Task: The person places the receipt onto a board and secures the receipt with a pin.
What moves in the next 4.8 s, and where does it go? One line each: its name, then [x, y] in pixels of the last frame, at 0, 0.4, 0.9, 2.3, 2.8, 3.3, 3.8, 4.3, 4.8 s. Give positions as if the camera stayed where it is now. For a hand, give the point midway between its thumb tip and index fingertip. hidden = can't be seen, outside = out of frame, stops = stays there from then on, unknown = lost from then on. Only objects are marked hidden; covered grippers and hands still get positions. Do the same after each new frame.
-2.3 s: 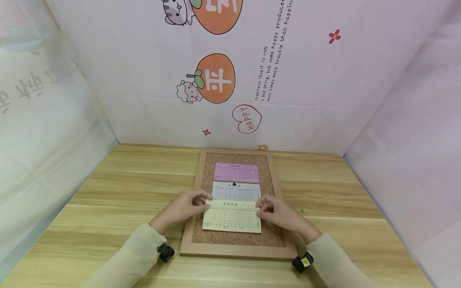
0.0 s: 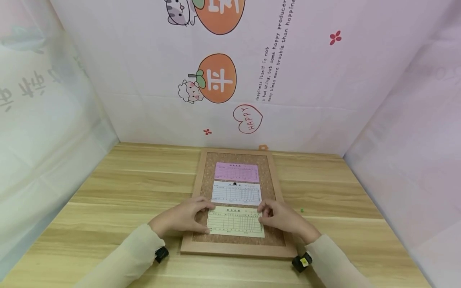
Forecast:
small green push pin: [302, 210] [302, 210] hidden [302, 212] [301, 211] [299, 209] [293, 204] [280, 201] [257, 200]
right hand: [263, 217] [265, 214] [286, 197] [307, 211] [307, 210] [305, 207] [300, 202] [285, 199] [263, 200]

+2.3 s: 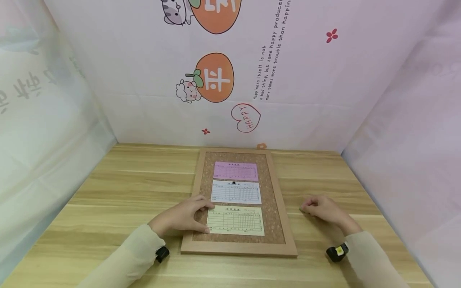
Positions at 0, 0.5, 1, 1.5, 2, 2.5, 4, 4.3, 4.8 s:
small green push pin: [301, 210] [301, 209] [298, 207] [292, 202] [279, 199] [256, 199] [232, 205] stops
right hand: [306, 209] [306, 208] [304, 205] [299, 200] [284, 197] [263, 199] [237, 205] stops

